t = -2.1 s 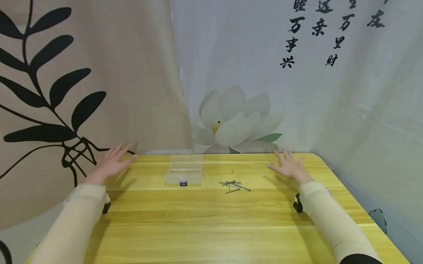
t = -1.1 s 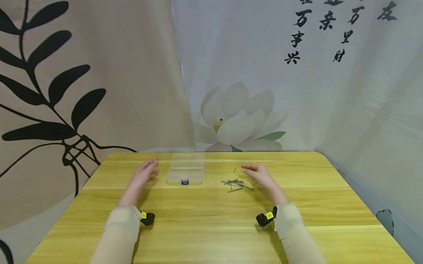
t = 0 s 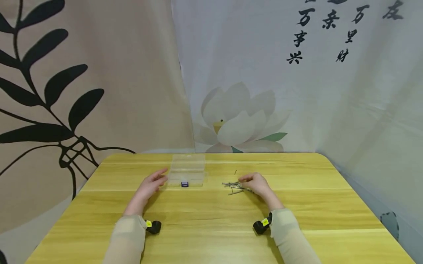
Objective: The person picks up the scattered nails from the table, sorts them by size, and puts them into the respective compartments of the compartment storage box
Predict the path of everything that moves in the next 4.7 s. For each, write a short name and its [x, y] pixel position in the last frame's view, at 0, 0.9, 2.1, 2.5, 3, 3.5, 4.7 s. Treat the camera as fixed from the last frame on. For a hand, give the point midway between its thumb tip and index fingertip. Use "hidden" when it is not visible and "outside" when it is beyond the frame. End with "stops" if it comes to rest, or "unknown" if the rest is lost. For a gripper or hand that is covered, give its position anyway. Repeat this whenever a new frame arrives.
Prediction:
steel nail: hidden hidden [238, 180] [238, 176] [237, 165] [216, 170] [191, 170]
right hand: [235, 182] [236, 184] [239, 181] [240, 175] [238, 166] [217, 171] [193, 169]

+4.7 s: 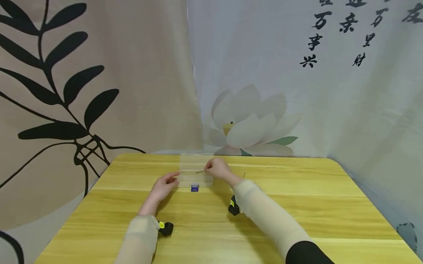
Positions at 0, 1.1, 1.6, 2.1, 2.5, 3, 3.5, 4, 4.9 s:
long steel nail: [258, 190] [258, 190] [258, 190] [257, 190] [255, 189] [254, 185] [253, 181] [253, 164] [220, 169]
right hand: [202, 171] [235, 174] [255, 189] [259, 191] [261, 191] [257, 188] [257, 182] [255, 167] [222, 168]

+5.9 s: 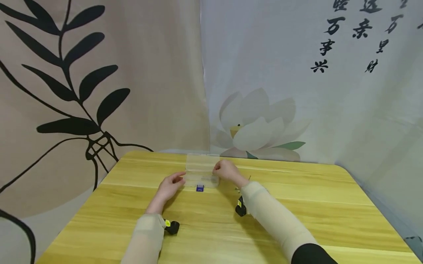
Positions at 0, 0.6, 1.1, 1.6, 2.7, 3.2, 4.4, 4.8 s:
long steel nail: hidden [245, 189] [245, 189] [245, 189] [245, 187] [249, 174] [228, 159] [214, 166]
right hand: [210, 172] [236, 173] [248, 182] [246, 184] [248, 185] [252, 173] [231, 158] [215, 164]

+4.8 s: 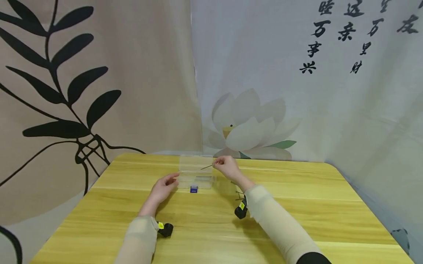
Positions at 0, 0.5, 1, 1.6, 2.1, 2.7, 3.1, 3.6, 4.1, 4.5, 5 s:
long steel nail: [208, 166] [205, 175] [204, 176] [204, 176] [204, 176] hidden hidden hidden hidden hidden hidden
medium steel nail: [243, 198] [243, 198] [243, 198] [243, 198] [243, 198] [243, 198] [242, 198] [242, 189] [238, 179] [225, 179] [205, 172]
right hand: [209, 164] [205, 172] [207, 172] [231, 175] [238, 189] [243, 196] [243, 197] [243, 189] [240, 177] [227, 175] [206, 169]

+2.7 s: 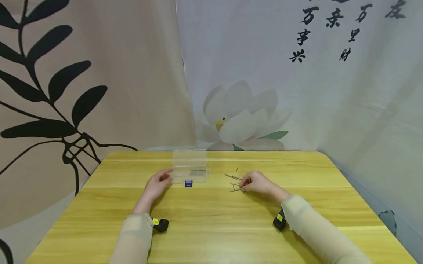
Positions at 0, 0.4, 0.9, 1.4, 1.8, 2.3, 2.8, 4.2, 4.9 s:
medium steel nail: [236, 191] [236, 190] [236, 182] [231, 172] [218, 172] [198, 166] [188, 171] [187, 174] hidden
right hand: [236, 188] [237, 189] [236, 181] [233, 170] [220, 169] [199, 164] [188, 167] [228, 179] [232, 185]

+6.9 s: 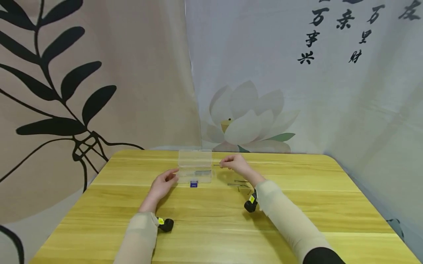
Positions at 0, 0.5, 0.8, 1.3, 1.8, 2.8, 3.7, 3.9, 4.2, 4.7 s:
medium steel nail: [217, 164] [198, 167] [193, 171] [191, 173] [191, 173] hidden hidden hidden hidden hidden
medium steel nail: [241, 181] [241, 181] [241, 181] [241, 181] [241, 181] [241, 181] [240, 176] [240, 178] [241, 176] [238, 161]
right hand: [216, 164] [196, 166] [192, 168] [202, 163] [229, 168] [242, 182] [242, 177] [242, 178] [242, 174] [239, 158]

